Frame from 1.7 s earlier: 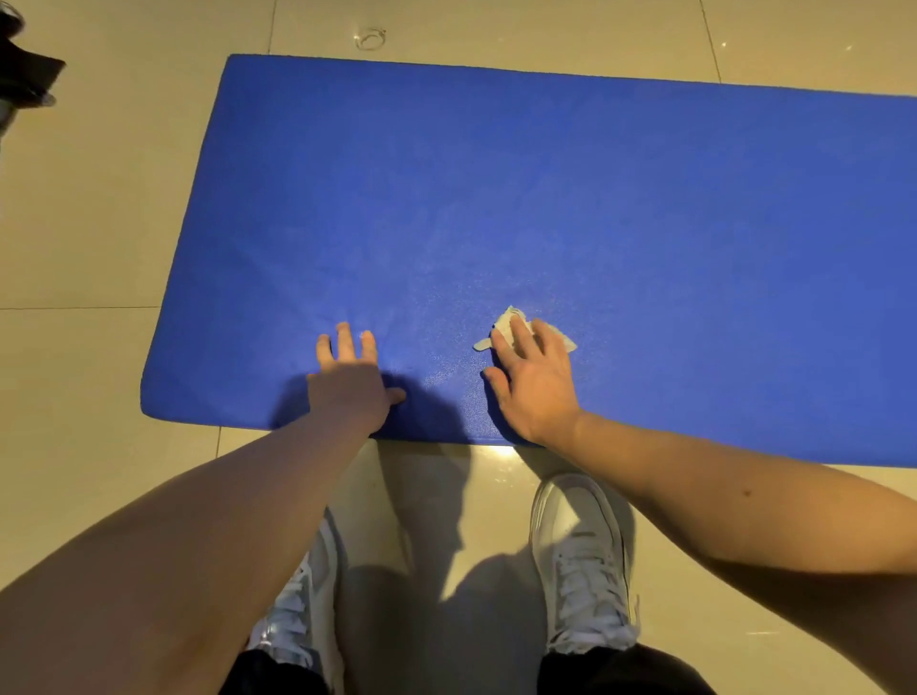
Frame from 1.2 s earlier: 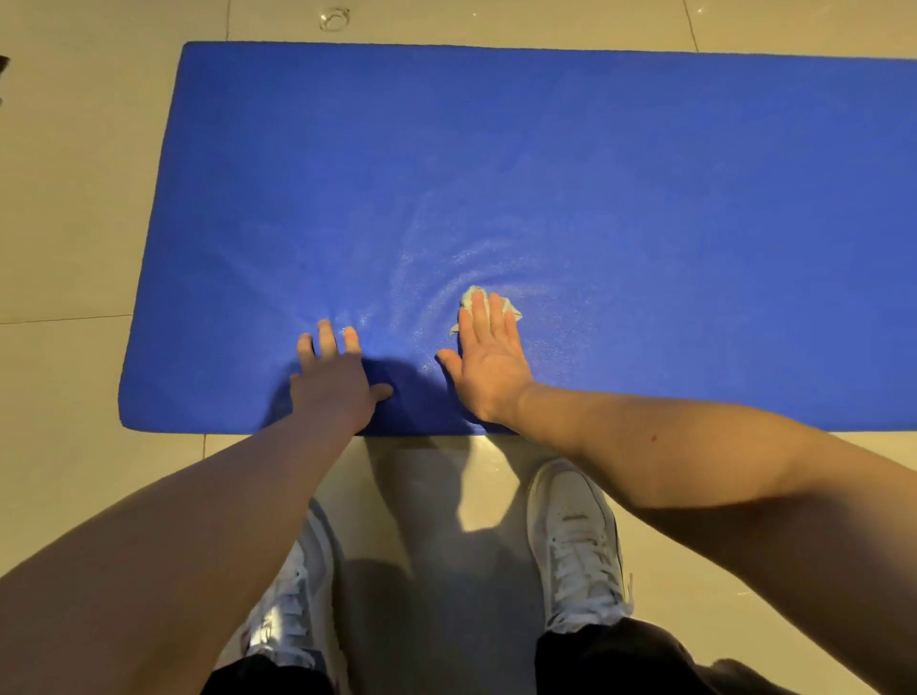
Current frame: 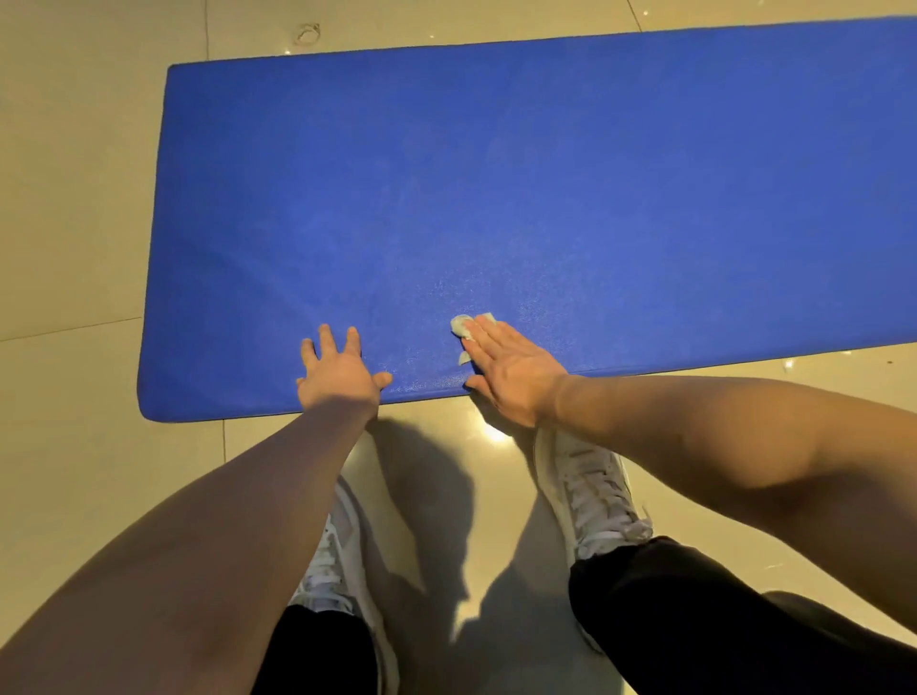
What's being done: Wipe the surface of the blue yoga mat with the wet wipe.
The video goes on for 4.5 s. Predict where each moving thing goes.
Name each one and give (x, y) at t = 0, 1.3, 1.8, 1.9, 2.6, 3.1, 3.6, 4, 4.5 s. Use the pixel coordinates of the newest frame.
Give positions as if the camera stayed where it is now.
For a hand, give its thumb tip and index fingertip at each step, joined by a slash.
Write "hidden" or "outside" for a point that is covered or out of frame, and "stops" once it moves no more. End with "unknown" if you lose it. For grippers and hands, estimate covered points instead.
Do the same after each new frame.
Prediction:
white wet wipe: (471, 331) (489, 361) (403, 365) (393, 365) (385, 262) (358, 327) (359, 314) (392, 242) (365, 307)
left hand: (383, 371)/(347, 329) (383, 370)/(348, 327) (353, 376)/(301, 339) (344, 377)/(281, 333) (346, 378)/(278, 333) (345, 378)/(275, 329) (331, 358)/(271, 332) (346, 340)/(302, 283) (345, 346)/(304, 286)
right hand: (473, 374)/(471, 326) (510, 397)/(482, 359) (425, 404)/(400, 373) (417, 404)/(389, 373) (388, 301)/(385, 260) (390, 361)/(360, 332) (376, 364)/(360, 321) (404, 274)/(399, 235) (372, 355)/(357, 316)

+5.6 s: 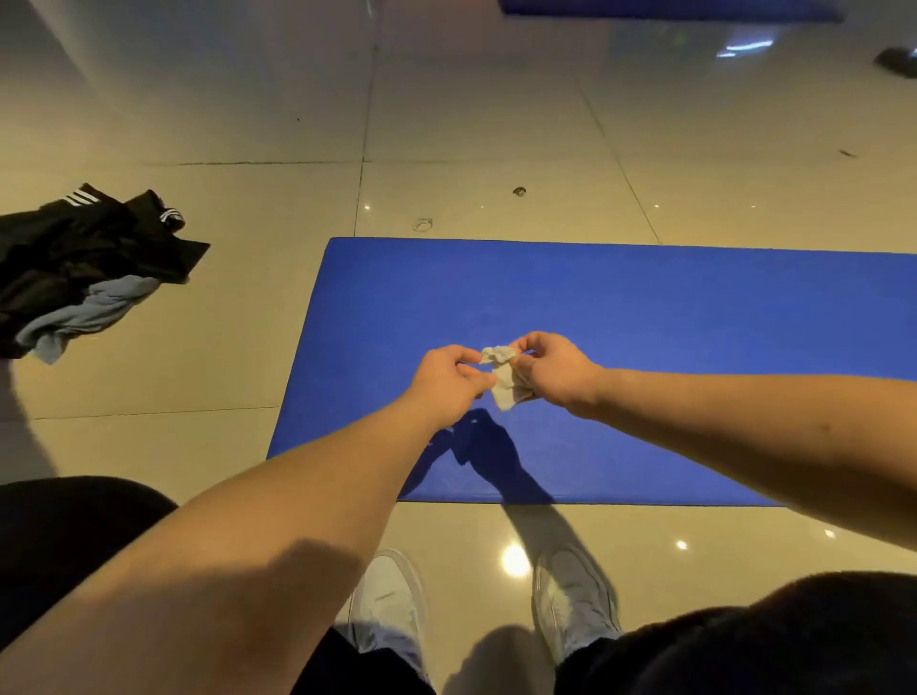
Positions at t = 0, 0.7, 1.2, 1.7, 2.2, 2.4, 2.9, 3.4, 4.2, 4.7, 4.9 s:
white wet wipe: (504, 375) (480, 368) (451, 364) (449, 326) (475, 317) (483, 307) (453, 304) (458, 299) (482, 246) (444, 251) (476, 250)
left hand: (490, 380)/(480, 365) (453, 363)/(454, 372) (420, 347)/(425, 352) (423, 328)/(428, 334) (431, 323)/(427, 321) (423, 315)/(409, 305) (417, 324)/(391, 283) stops
right hand: (511, 355)/(511, 361) (512, 359)/(489, 317) (482, 361)/(467, 371) (464, 328)/(465, 328) (482, 309)/(489, 312) (486, 293)/(491, 295) (449, 315)/(450, 320) (433, 328)/(446, 307) (461, 259)/(476, 247) (436, 259)/(446, 242) (466, 255)/(484, 241)

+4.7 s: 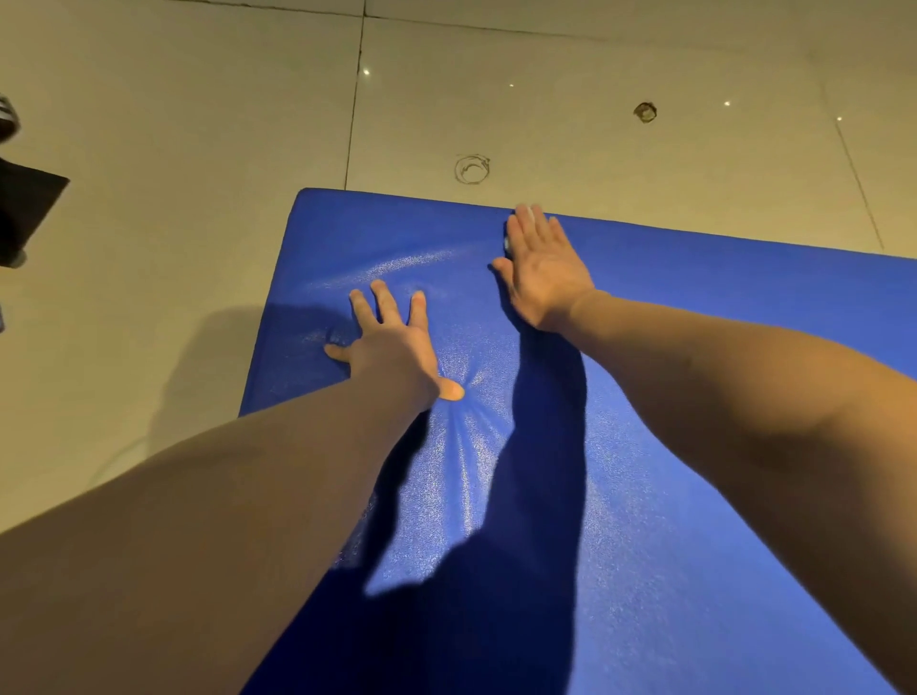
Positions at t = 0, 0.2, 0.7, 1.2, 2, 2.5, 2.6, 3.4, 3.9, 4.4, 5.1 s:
white wet wipe: (516, 241) (573, 241) (514, 254) (507, 244) (484, 285) (558, 290) (506, 308) (501, 343) (573, 344) (542, 390) (516, 469)
left hand: (463, 395)/(416, 290) (464, 394)/(416, 289) (464, 394)/(417, 288) (463, 393)/(417, 287) (465, 394)/(419, 286) (466, 394)/(419, 286) (467, 392)/(419, 285) (466, 397)/(419, 286) (397, 453)/(401, 352) (377, 502)/(367, 412) (408, 553)/(392, 447)
right hand: (501, 259)/(519, 218) (555, 251)/(587, 221) (512, 278)/(532, 236) (469, 289)/(489, 255) (472, 342)/(486, 297) (524, 342)/(553, 303) (486, 365)/(511, 318) (483, 410)/(507, 362) (527, 401)/(560, 365) (533, 446)/(562, 401) (546, 464)/(555, 447)

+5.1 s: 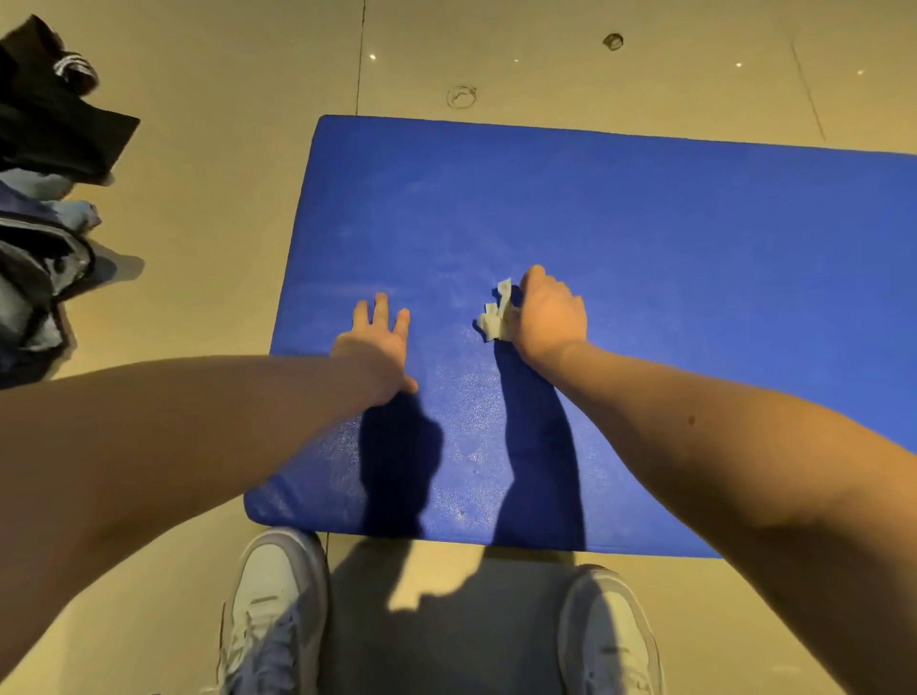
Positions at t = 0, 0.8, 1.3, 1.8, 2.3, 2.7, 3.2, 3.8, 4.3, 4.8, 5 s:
white wet wipe: (499, 315) (541, 269) (472, 288) (472, 296) (456, 313) (468, 317) (452, 313) (466, 323) (530, 328) (427, 409) (460, 399)
left hand: (416, 381)/(401, 304) (420, 379)/(406, 301) (418, 379)/(408, 301) (421, 380)/(408, 301) (420, 380)/(409, 300) (421, 380)/(408, 300) (420, 380)/(407, 301) (403, 416)/(387, 330) (378, 445)/(379, 367) (376, 450)/(375, 373) (369, 470)/(377, 397)
right hand: (522, 308)/(529, 297) (535, 301)/(538, 280) (498, 323)/(471, 295) (477, 320)/(468, 329) (460, 335)/(458, 313) (448, 374)/(461, 323) (436, 371)/(440, 317) (442, 382)/(449, 332) (516, 370)/(531, 322) (433, 466)/(425, 409) (474, 448)/(468, 393)

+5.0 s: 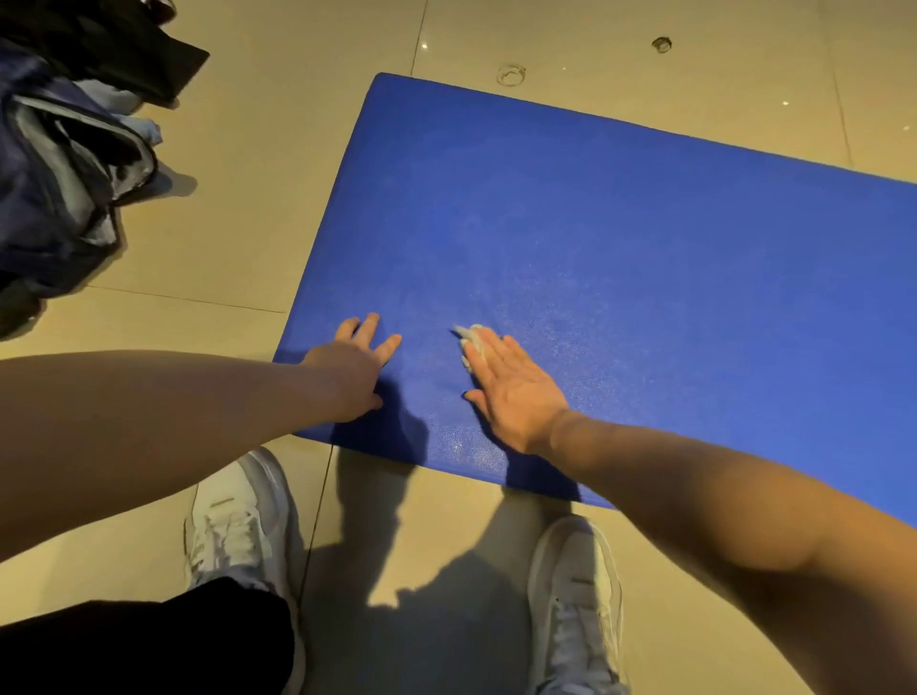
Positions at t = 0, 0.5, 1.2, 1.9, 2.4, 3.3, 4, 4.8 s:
white wet wipe: (471, 342) (434, 384) (529, 369) (531, 434) (413, 437) (490, 384) (344, 389) (364, 377)
left hand: (379, 394)/(396, 330) (366, 416)/(381, 347) (351, 428)/(356, 361) (342, 418)/(350, 364) (338, 419)/(346, 364) (332, 431)/(340, 373) (280, 390)/(260, 372) (286, 387)/(317, 332)
right hand: (478, 388)/(480, 340) (427, 430)/(428, 382) (500, 411)/(510, 370) (546, 470)/(535, 422) (407, 492)/(403, 436) (477, 421)/(487, 376) (361, 436)/(351, 393) (384, 413)/(369, 376)

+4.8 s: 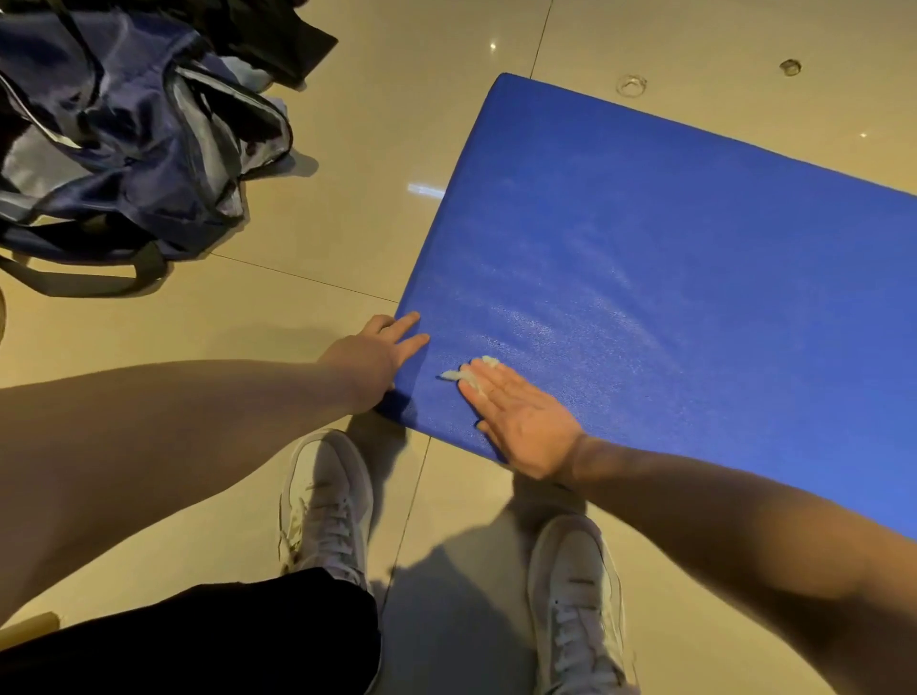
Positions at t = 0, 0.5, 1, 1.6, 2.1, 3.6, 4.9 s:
white wet wipe: (470, 374) (472, 358) (513, 329) (534, 305) (551, 282) (494, 278) (545, 179)
left hand: (391, 374)/(427, 324) (394, 376)/(427, 324) (404, 363)/(426, 326) (434, 337)/(443, 306) (442, 346)/(452, 299) (466, 317)/(451, 262) (479, 261)/(484, 177)
right hand: (488, 412)/(474, 373) (467, 407)/(458, 359) (527, 329)/(520, 316) (542, 305)/(550, 315) (531, 327)/(540, 293) (499, 332)/(502, 289) (537, 228)/(550, 191)

